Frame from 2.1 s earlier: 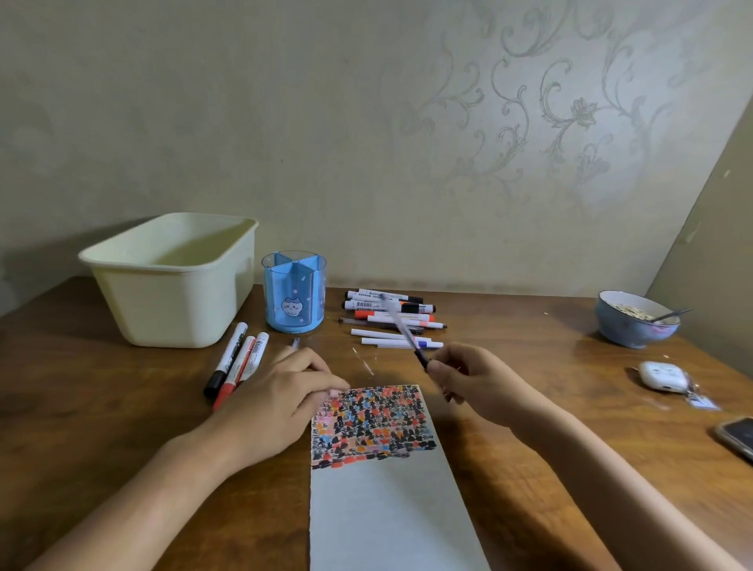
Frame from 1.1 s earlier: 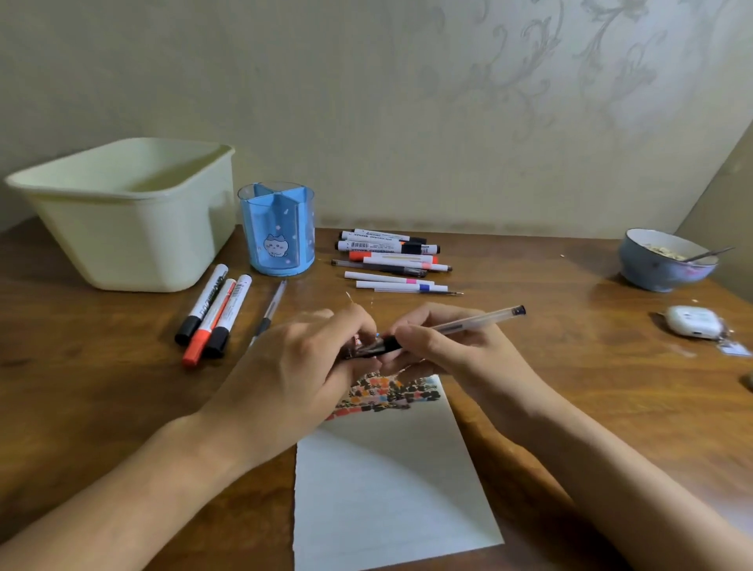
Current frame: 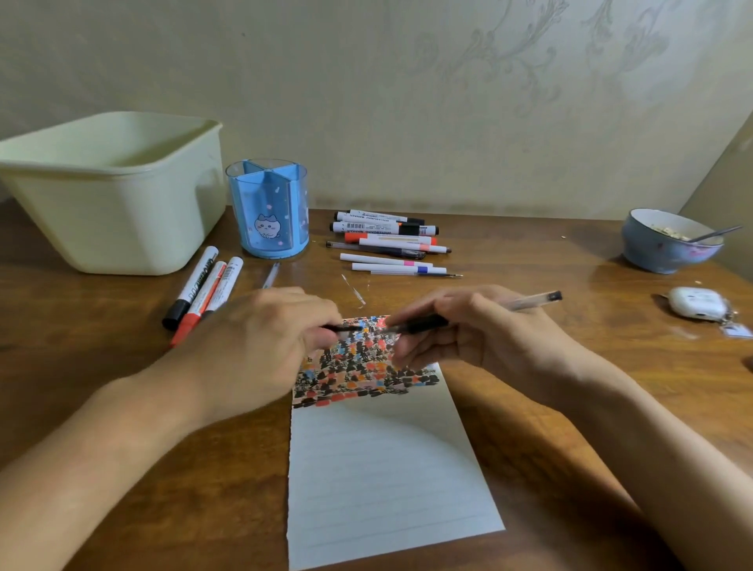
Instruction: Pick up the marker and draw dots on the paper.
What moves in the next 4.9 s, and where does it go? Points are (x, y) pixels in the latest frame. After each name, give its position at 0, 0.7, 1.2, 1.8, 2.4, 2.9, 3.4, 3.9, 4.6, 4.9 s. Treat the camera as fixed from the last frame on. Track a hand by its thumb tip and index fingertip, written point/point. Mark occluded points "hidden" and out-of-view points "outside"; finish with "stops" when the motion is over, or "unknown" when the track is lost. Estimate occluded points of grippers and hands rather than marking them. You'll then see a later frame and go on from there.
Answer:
clear gel pen with black grip: (461, 314) (480, 322) (460, 306) stops
left hand: (343, 328)/(347, 340) (334, 344)/(348, 311) (322, 331)/(333, 307) stops
right hand: (435, 298)/(389, 322) (416, 347)/(410, 338) (406, 347)/(403, 346) (405, 353)/(404, 356) stops

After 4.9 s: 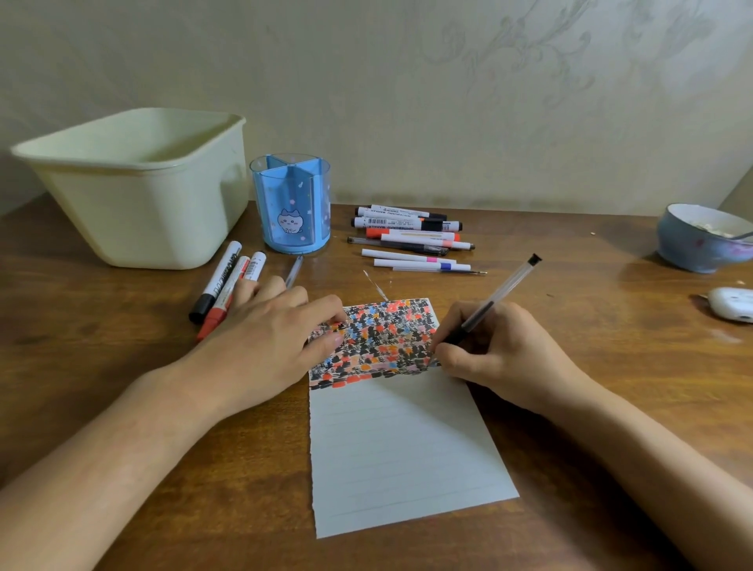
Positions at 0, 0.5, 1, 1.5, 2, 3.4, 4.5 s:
clear gel pen with black grip: (487, 306) (487, 306) (488, 303) (498, 298) (466, 303) (407, 315) (302, 276)
left hand: (348, 322)/(355, 305) (347, 321)/(354, 306) (349, 320)/(357, 301) (362, 315)/(373, 288) (375, 335)/(373, 318) (385, 344)/(404, 313) (322, 306)/(333, 295)
right hand: (432, 351)/(431, 354) (432, 350)/(432, 353) (432, 348)/(434, 353) (442, 316)/(436, 315) (450, 302)/(437, 309) (411, 322)/(403, 323) (489, 296)/(477, 259)

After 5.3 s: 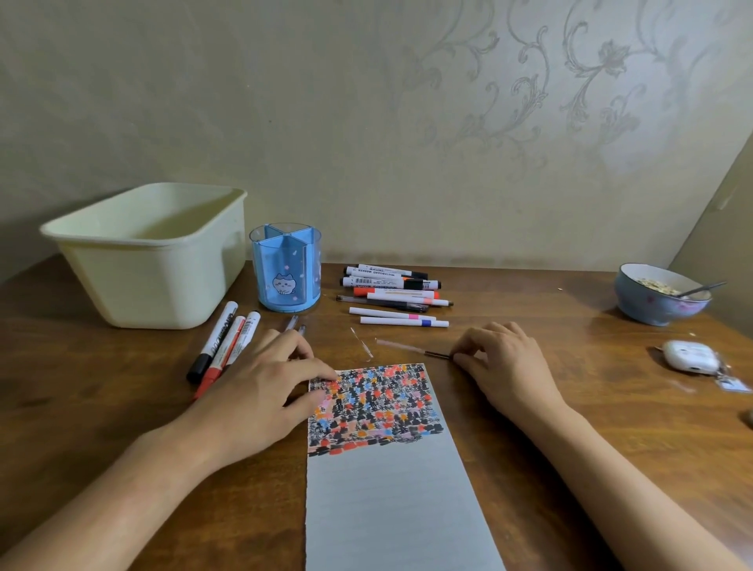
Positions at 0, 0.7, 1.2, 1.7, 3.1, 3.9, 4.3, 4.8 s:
thin pen refill: (418, 350) (429, 303) (461, 350) (452, 361) (452, 362) (452, 368) (456, 362) (456, 361)
left hand: (333, 389)/(349, 365) (364, 446)/(362, 367) (356, 455)/(353, 369) (351, 452)/(349, 368) stops
right hand: (455, 348)/(449, 346) (451, 335)/(442, 350) (430, 371)/(431, 376) (426, 386)/(417, 395) stops

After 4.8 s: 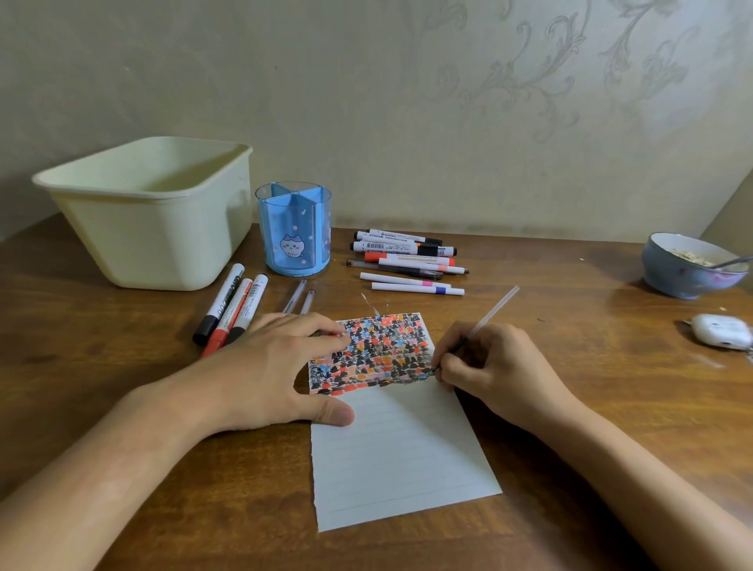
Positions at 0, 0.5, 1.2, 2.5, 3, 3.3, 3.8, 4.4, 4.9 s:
thin pen refill: (476, 327) (476, 331) (475, 329) (407, 341) (271, 334) (260, 342) stops
left hand: (363, 417)/(359, 337) (362, 419)/(359, 337) (362, 418)/(359, 336) (372, 344)/(401, 290) (286, 284)/(290, 294) (273, 301)/(286, 291) (274, 304)/(291, 284) (311, 330)/(322, 306) (325, 336)/(355, 314)
right hand: (439, 359)/(432, 365) (437, 360)/(429, 368) (437, 358)/(432, 367) (397, 368)/(426, 399) (427, 327)/(416, 365) (424, 333)/(416, 366) (430, 329)/(422, 362) (453, 316)/(450, 291) (445, 293)/(429, 270)

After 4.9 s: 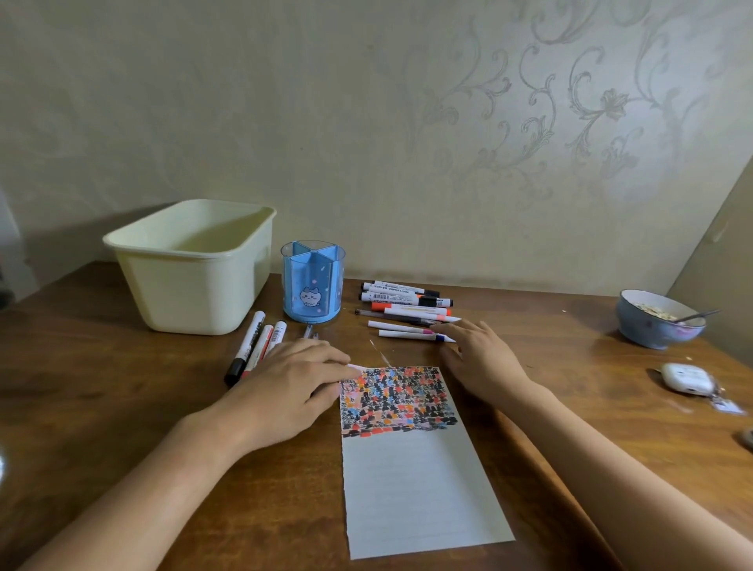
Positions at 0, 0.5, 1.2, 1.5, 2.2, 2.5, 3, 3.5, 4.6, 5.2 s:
white marker with blue band: (416, 336) (420, 347) (437, 365) (438, 346) (458, 378) (458, 389) (518, 363) (495, 368) (489, 374) (490, 372)
white marker with pink band: (406, 328) (407, 338) (412, 352) (414, 362) stops
left hand: (343, 378)/(368, 359) (349, 388)/(367, 364) (347, 390)/(366, 366) (350, 387)/(369, 362) (420, 411)/(413, 410) (417, 411)/(406, 410) (381, 364)/(366, 394) (351, 368)/(356, 389) (388, 476)/(386, 386) (386, 476)/(386, 385)
right hand: (445, 340)/(430, 320) (436, 344)/(436, 342) (457, 363)/(453, 362) (458, 364)/(450, 358) (429, 379)/(433, 386) (435, 374)/(411, 392) (487, 353)/(458, 367) (457, 394)/(459, 401) (454, 405)/(459, 407) (454, 405)/(459, 406)

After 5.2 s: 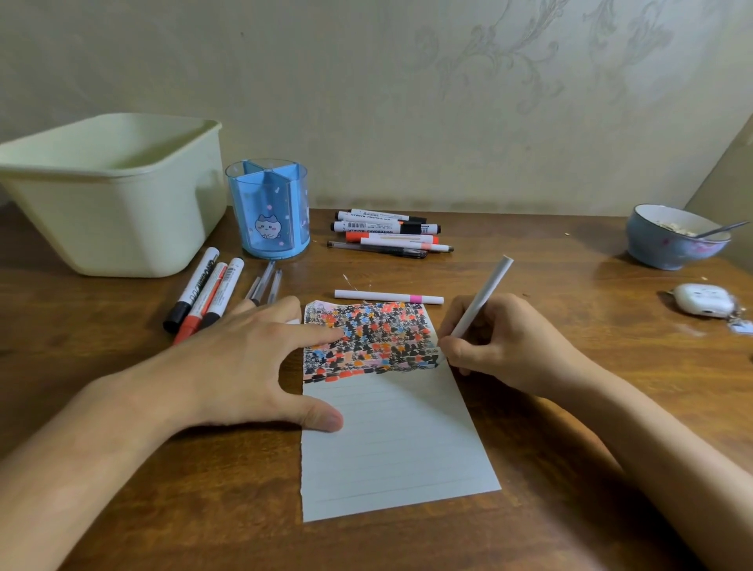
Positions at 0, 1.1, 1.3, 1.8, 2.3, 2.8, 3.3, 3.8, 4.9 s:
white marker with blue band: (478, 301) (480, 303) (478, 308) (480, 310) (479, 310) (489, 287) (465, 300) (412, 312) (399, 325)
left hand: (350, 429)/(356, 324) (351, 430)/(356, 326) (351, 427)/(357, 326) (351, 427)/(355, 328) (352, 426)/(355, 325) (359, 392)/(357, 287) (332, 316)/(347, 295) (349, 332)/(340, 319) (357, 333)/(368, 313)
right hand: (437, 343)/(442, 344) (437, 344)/(442, 344) (433, 347)/(442, 346) (433, 346)/(441, 345) (433, 342)/(442, 343) (436, 315)/(448, 310) (438, 306)/(436, 308) (435, 302)/(425, 310) (410, 335)/(405, 325)

